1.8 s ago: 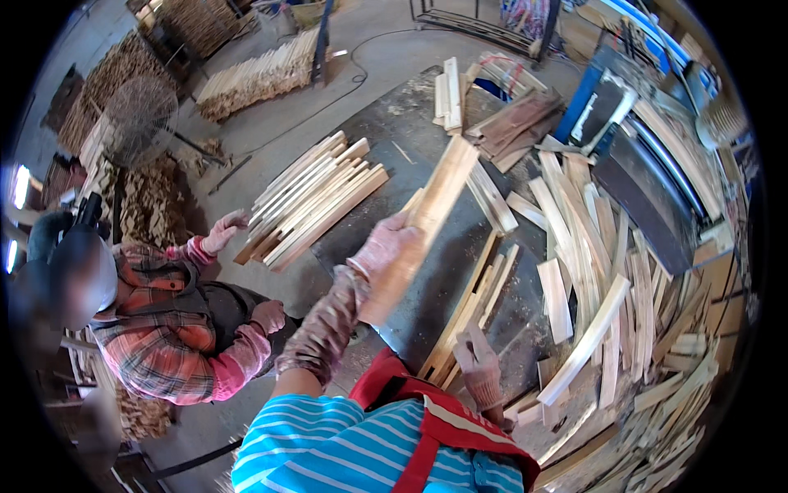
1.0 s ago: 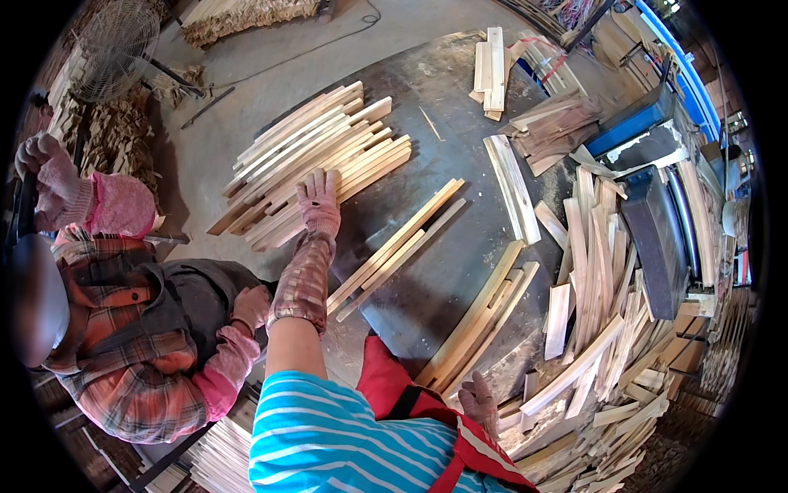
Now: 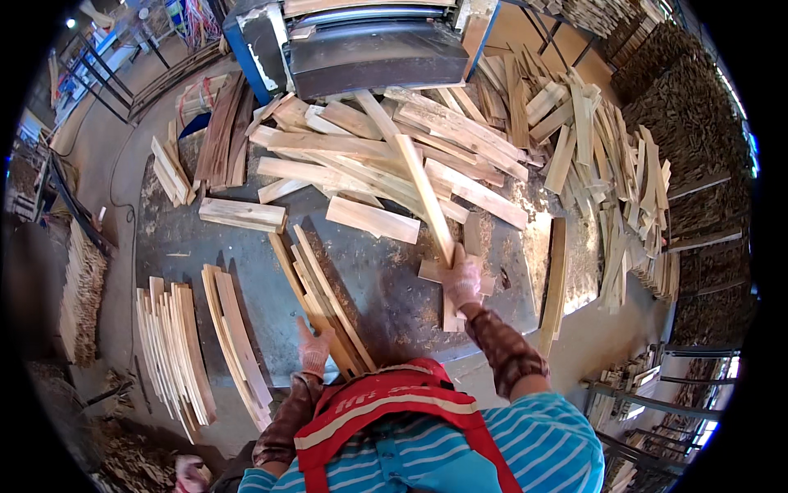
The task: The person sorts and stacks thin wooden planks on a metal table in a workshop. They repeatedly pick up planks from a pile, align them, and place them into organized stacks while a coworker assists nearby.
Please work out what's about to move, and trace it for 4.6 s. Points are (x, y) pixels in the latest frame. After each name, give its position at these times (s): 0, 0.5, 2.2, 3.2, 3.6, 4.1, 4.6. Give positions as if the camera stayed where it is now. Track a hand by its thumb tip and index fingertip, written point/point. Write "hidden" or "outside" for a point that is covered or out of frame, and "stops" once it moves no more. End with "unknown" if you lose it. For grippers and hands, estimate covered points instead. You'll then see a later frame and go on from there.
long knotty wooden plank: (426, 200) (284, 267) (336, 264) (353, 242) (341, 260) (338, 253) (268, 261)
long pale wooden plank: (376, 185) (376, 185) (380, 233) (483, 223) (530, 257) (517, 226) (538, 266)
left hand: (333, 329)/(302, 316) (306, 293)/(309, 291) (344, 283)/(350, 276) (354, 274)/(357, 276) (336, 290)/(340, 296) (329, 279)/(340, 287) (280, 285)/(288, 288)
right hand: (438, 266)/(454, 250) (428, 196)/(445, 167) (416, 286)/(407, 290) (460, 292)/(488, 275) (513, 316)/(537, 305) (501, 304)/(525, 286) (563, 318)/(560, 312)

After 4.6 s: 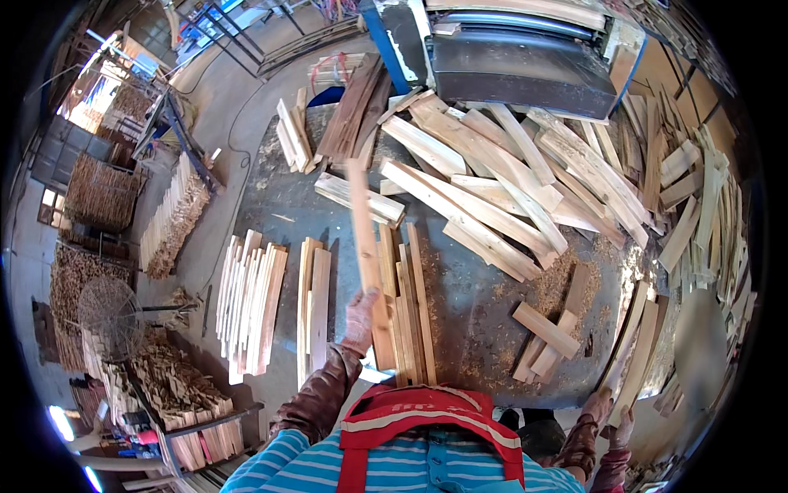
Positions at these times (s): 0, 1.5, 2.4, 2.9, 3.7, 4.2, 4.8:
short tan wooden slat: (545, 329) (571, 330) (521, 312) (432, 339) (428, 352) stops
short brown wooden slat: (571, 302) (575, 288) (524, 328) hidden hidden hidden hidden
bundle of narrow wooden planks: (406, 302) (406, 302) (406, 302) (402, 315) (404, 329) stops
left hand: (373, 288)/(381, 292) (392, 323)/(391, 313) (504, 349)/(496, 325) (389, 353)/(390, 346) (398, 354)/(394, 348) (397, 345)/(390, 339) (391, 321)/(384, 315)
right hand: (621, 401)/(622, 392) (544, 348)/(573, 335) (501, 354)/(494, 339) (434, 358)/(446, 345) (428, 368)/(447, 354) (424, 365)/(443, 352) (433, 363)/(446, 347)

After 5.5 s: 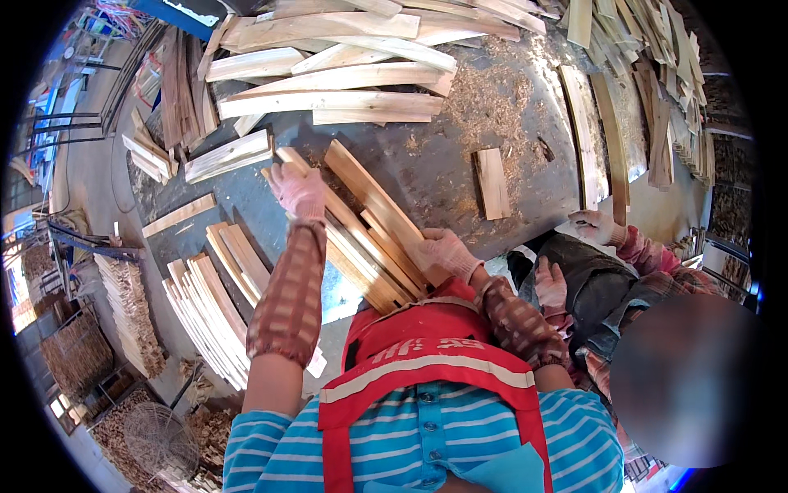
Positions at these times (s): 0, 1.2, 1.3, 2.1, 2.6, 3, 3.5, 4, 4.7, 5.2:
short tan wooden slat: (392, 246) (392, 246) (375, 241) (421, 221) (569, 175) (614, 148) hidden hidden hidden hidden
bundle of narrow wooden planks: (357, 232) (318, 236) (318, 243) (339, 236) (336, 238) (329, 249) (332, 245) (333, 236) (331, 242) (325, 225)
short yellowish wooden slat: hidden hidden hidden hidden hidden hidden hidden hidden (298, 226) (315, 234)
left hand: (309, 172)/(290, 161) (322, 240)/(314, 223) (296, 249)/(289, 235) (325, 243)/(324, 240) (319, 252)/(321, 252) (317, 259)/(315, 255) (325, 261)/(324, 261) (334, 247)/(329, 248) (314, 237)/(306, 238) (292, 242)/(300, 237)
right hand: (418, 242)/(413, 240) (361, 283)/(358, 254) (378, 259)/(383, 233) (439, 240)/(432, 227) (567, 183)/(567, 185) (613, 172)/(619, 168) (592, 137)/(604, 128) (355, 270)/(362, 217) (375, 256)/(380, 209) (353, 287)/(346, 242)

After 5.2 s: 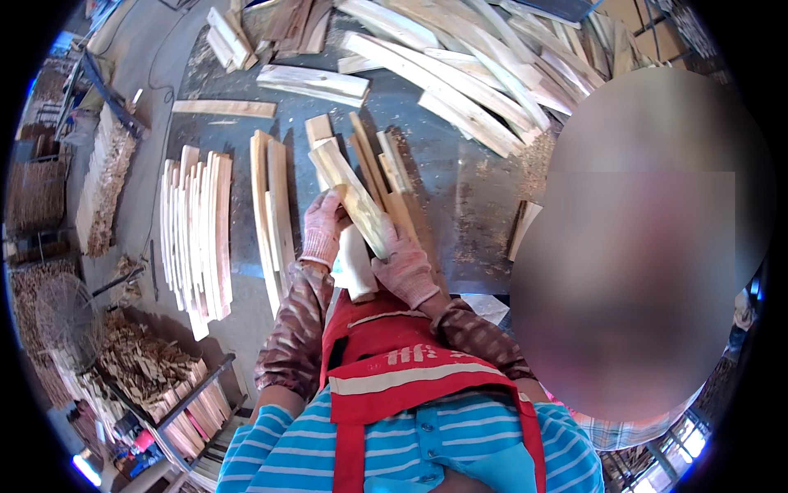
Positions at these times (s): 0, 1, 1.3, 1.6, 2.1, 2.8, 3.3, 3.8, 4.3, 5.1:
bundle of narrow wooden planks: (376, 191) (371, 200) (361, 200) (350, 203) (360, 198) (375, 201) (380, 190) stops
short yellowish wooden slat: (352, 197) (495, 169) (596, 165) (640, 131) (656, 138) hidden hidden hidden hidden hidden
long orange-tan wooden plank: hidden hidden hidden hidden hidden (437, 76) (437, 76) (430, 102) (319, 167) (355, 130)
long cream wooden plank: hidden hidden hidden hidden hidden (465, 41) (465, 41) (465, 41) (430, 59) (422, 69)
left hand: (338, 190)/(343, 190) (354, 207)/(353, 199) (349, 208)/(347, 199) (340, 212)/(339, 208) (352, 204)/(350, 200) (371, 211)/(367, 207) (378, 203)/(354, 183) (427, 149)/(429, 145) (339, 225)/(337, 218) (363, 180)/(363, 165)
right hand: (374, 260)/(389, 215) (497, 231)/(520, 206) (581, 201)/(604, 196) (634, 152)/(645, 153) (440, 218)/(443, 214) (442, 180)/(446, 165) (498, 103)/(511, 92) (456, 152)/(460, 147) (435, 165)/(445, 154) (404, 159)/(414, 138)

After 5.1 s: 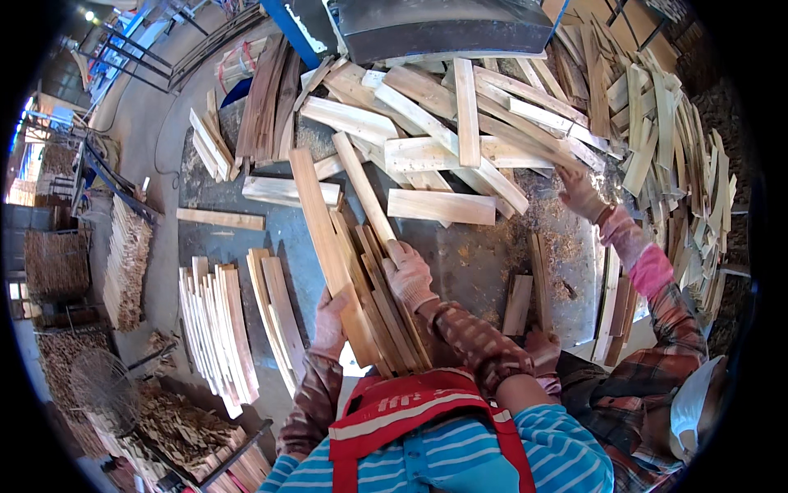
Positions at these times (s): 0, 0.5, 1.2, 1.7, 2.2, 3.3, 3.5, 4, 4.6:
long orange-tan wooden plank: (330, 253) (378, 222) (358, 249) (370, 275) (377, 266) (320, 279) (330, 262) (321, 271) (323, 283)
long cream wooden plank: (367, 203) (546, 262) (618, 261) (621, 271) stops
short wide yellowish plank: hidden hidden hidden hidden (298, 196) (266, 191) (264, 194) (275, 184) (320, 151)
left hand: (348, 295)/(347, 278) (379, 229)/(350, 200) (361, 216)/(332, 193) (340, 207)/(340, 203) (374, 249)/(385, 241) (339, 297)/(344, 289) (356, 297)/(359, 286) (345, 298)/(348, 289) (341, 299)/(346, 288)
right hand: (386, 262)/(392, 239) (516, 280)/(527, 250) (595, 288)/(618, 274) (618, 298)/(620, 304) (484, 227)/(485, 199) (339, 212)/(344, 196) (330, 201)/(334, 186) (341, 205)/(347, 185) (382, 171)/(379, 145)

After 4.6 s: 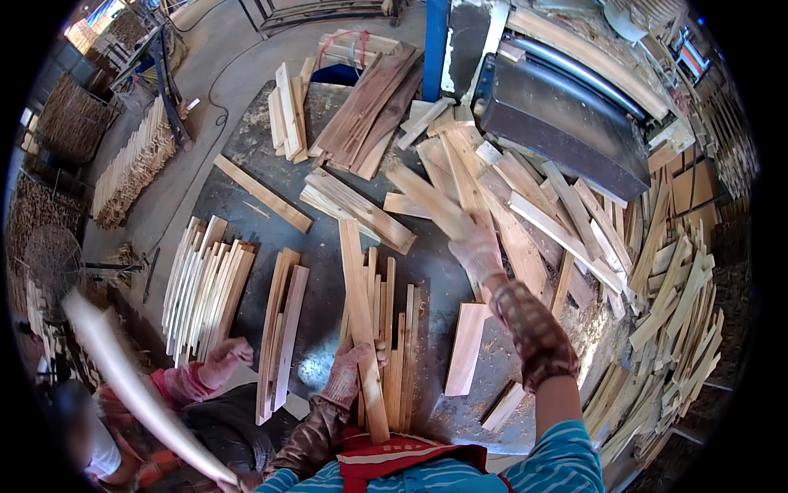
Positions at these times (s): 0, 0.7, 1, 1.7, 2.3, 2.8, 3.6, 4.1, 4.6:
long orange-tan wooden plank: (362, 327) (351, 338) (355, 333) (376, 354) (395, 398) (441, 413) (444, 382) (447, 349) (382, 284)
short wide yellowish plank: (428, 201) (389, 232) (369, 294) (327, 373) (350, 444) (371, 490) (346, 420) hidden hidden
left hand: (368, 346)/(373, 335) (360, 351)/(365, 341) (360, 341)/(364, 328) (370, 369)/(383, 353) (387, 410)/(399, 392) (388, 453)/(392, 427) (348, 409)/(345, 406) (324, 411)/(323, 408) (382, 382)/(385, 360)
right hand: (456, 242)/(465, 215) (427, 285)/(434, 261) (417, 317)/(403, 310) (386, 383)/(390, 373) (405, 434)/(395, 421) (449, 451)/(441, 434) (450, 427)/(448, 408) (444, 406)/(443, 391) (393, 367)/(390, 348)

